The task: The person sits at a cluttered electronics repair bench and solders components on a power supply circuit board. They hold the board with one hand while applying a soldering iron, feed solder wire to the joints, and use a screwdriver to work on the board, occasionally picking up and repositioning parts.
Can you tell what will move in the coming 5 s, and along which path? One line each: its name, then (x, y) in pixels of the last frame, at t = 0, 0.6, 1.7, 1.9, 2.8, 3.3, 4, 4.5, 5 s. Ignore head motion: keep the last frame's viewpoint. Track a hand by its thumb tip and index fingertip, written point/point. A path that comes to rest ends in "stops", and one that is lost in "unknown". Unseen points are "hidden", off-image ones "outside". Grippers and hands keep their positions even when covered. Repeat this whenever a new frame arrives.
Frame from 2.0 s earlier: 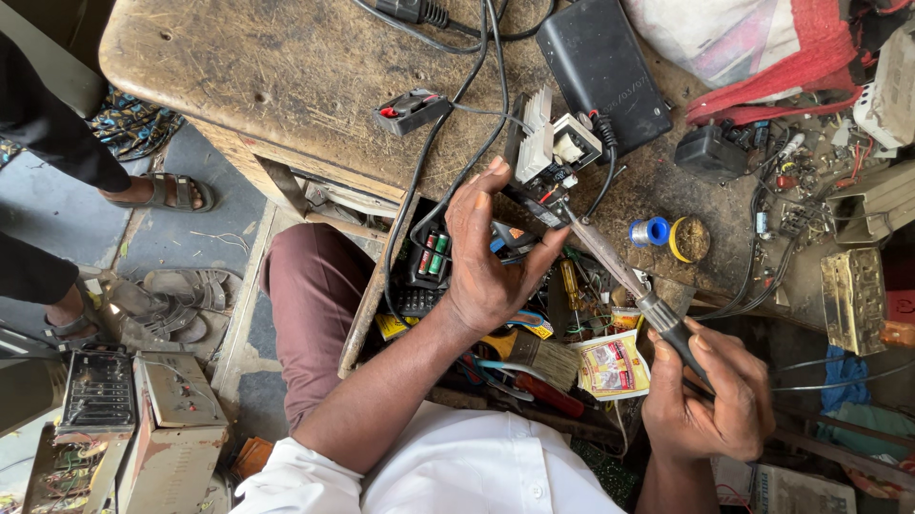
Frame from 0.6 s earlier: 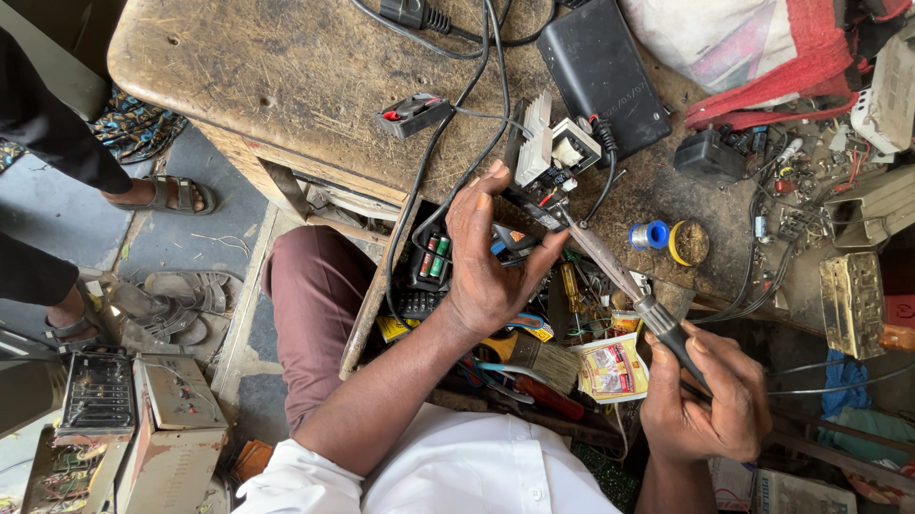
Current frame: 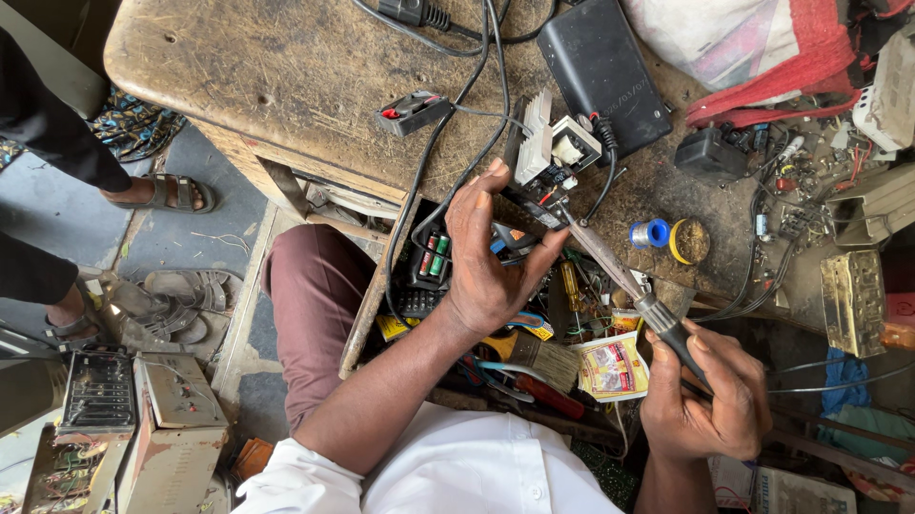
soldering iron: (649, 308) (650, 308) (649, 308) (649, 308) (867, 349) hidden hidden (827, 272) (827, 272)
power supply circuit board: (549, 158) (549, 158) (549, 157) (549, 158) (569, 166) (566, 193) (537, 195) (557, 158) (558, 162)
blue-handled wire cutters: hidden hidden hidden hidden hidden hidden (515, 362) (601, 373) (514, 377)
right hand: (668, 332)/(696, 334) (668, 335)/(696, 335) (664, 330)/(693, 334) (666, 333)/(697, 338) (881, 380)/(903, 383) unknown

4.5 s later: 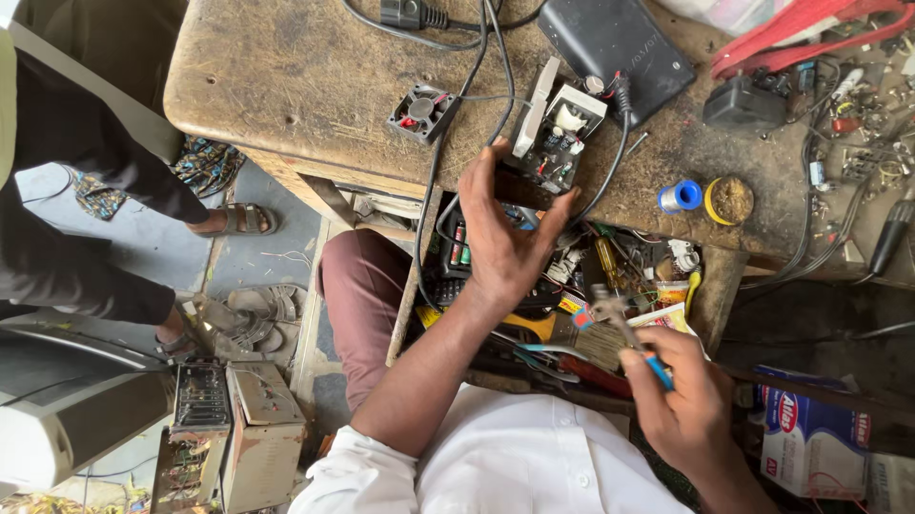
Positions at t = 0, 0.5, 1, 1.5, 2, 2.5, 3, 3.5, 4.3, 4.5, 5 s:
blue-handled wire cutters: (633, 343) (536, 348) (604, 259) (601, 239) (599, 237) (599, 237) (600, 235) (603, 234) (626, 269) (621, 276) (617, 232)
left hand: (565, 197)/(484, 151) (573, 200)/(495, 157) (573, 203)/(500, 159) (570, 205)/(502, 160) (569, 206)/(503, 158) (569, 206)/(503, 158) (568, 205)/(505, 158) (570, 203)/(505, 156) (573, 203)/(507, 158) (580, 205)/(507, 155) (561, 205)/(529, 181)
right hand: (623, 356)/(639, 339) (526, 346)/(534, 321) (591, 266)/(616, 224) (584, 245)/(612, 197) (582, 243)/(607, 199) (581, 241)/(603, 202) (584, 237)/(602, 204) (592, 233)/(608, 205) (610, 270)/(635, 224) (605, 281)/(627, 236) (603, 236)/(612, 185)

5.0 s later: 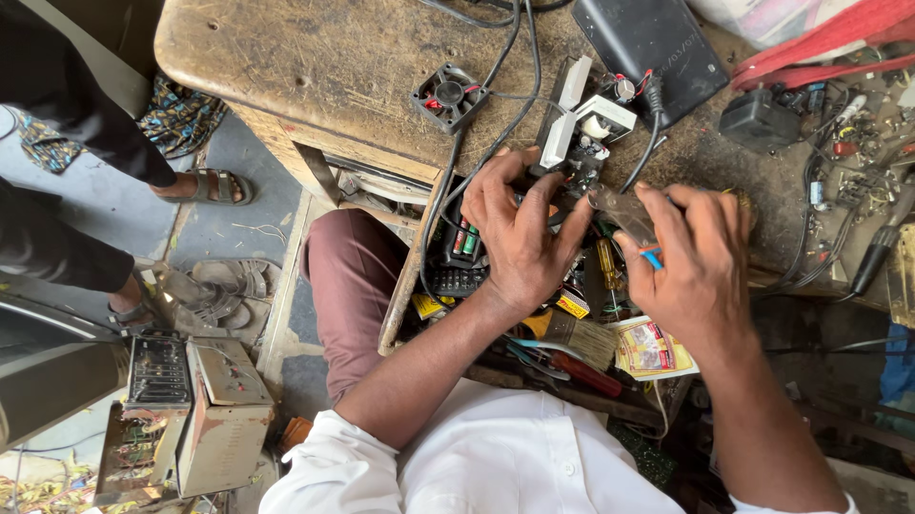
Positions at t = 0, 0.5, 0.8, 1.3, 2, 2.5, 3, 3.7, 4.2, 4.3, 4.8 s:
blue-handled wire cutters: (640, 236) (626, 209) (632, 209) (624, 221) (633, 207) (624, 200) (623, 200) (623, 198) (625, 196) (633, 190) (660, 265)
left hand: (586, 202)/(558, 175) (583, 200)/(560, 175) (574, 204)/(561, 174) (572, 200)/(565, 197) (586, 203)/(535, 145) (583, 199)/(546, 147) (581, 198)/(546, 146) (583, 197)/(545, 147) (582, 196)/(546, 148) (580, 196)/(545, 147) (609, 245)/(592, 218)
right hand: (623, 238)/(642, 186) (625, 224)/(631, 169) (627, 222)/(642, 168) (644, 223)/(632, 184) (635, 225)/(636, 169) (627, 223)/(627, 165) (629, 221)/(626, 166) (633, 216)/(628, 170) (631, 212)/(634, 167) (630, 205)/(644, 160) (636, 261)/(662, 226)

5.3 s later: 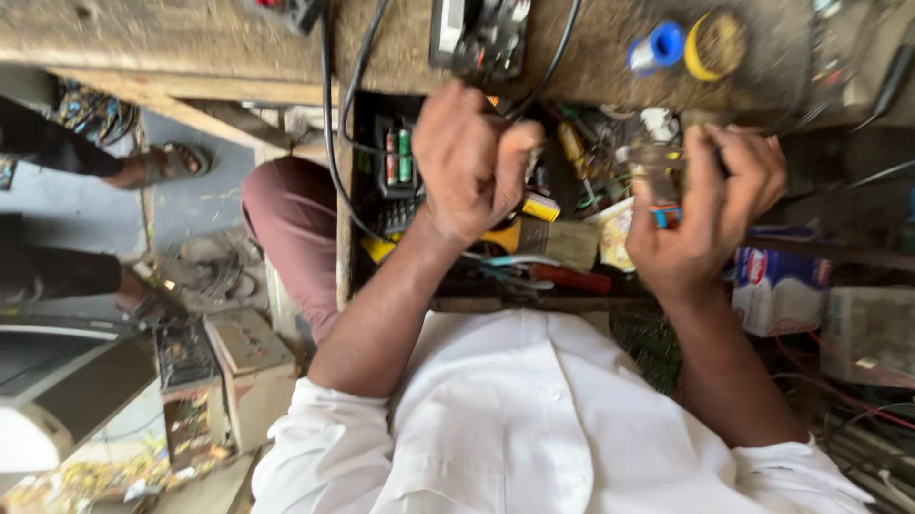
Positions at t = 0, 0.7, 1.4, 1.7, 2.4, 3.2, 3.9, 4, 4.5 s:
blue-handled wire cutters: (662, 183) (569, 215) stops
yellow-handled screwdriver: (573, 147) (573, 147) (585, 150) (728, 149) (808, 43) (703, 130) (837, 74) (846, 58) (799, 45)
black power cable with strain relief: (555, 64) (567, 55) (578, 42) (576, 44) (573, 42) (563, 46) (559, 54) stops
left hand: (541, 123)/(503, 137) (468, 152)/(379, 80) (450, 138)/(378, 73) (450, 135)/(387, 73) (456, 121)/(414, 66) (601, 165)/(586, 110) (587, 164)/(585, 147) (581, 180)/(616, 140) (586, 178)/(633, 129)
right hand: (634, 181)/(688, 136) (587, 172)/(597, 156) (593, 178)/(609, 149) (714, 149)/(725, 134) (781, 30)/(849, 2) (652, 144)/(701, 115) (778, 59)/(841, 42) (797, 46)/(861, 26) (769, 30)/(824, 16)

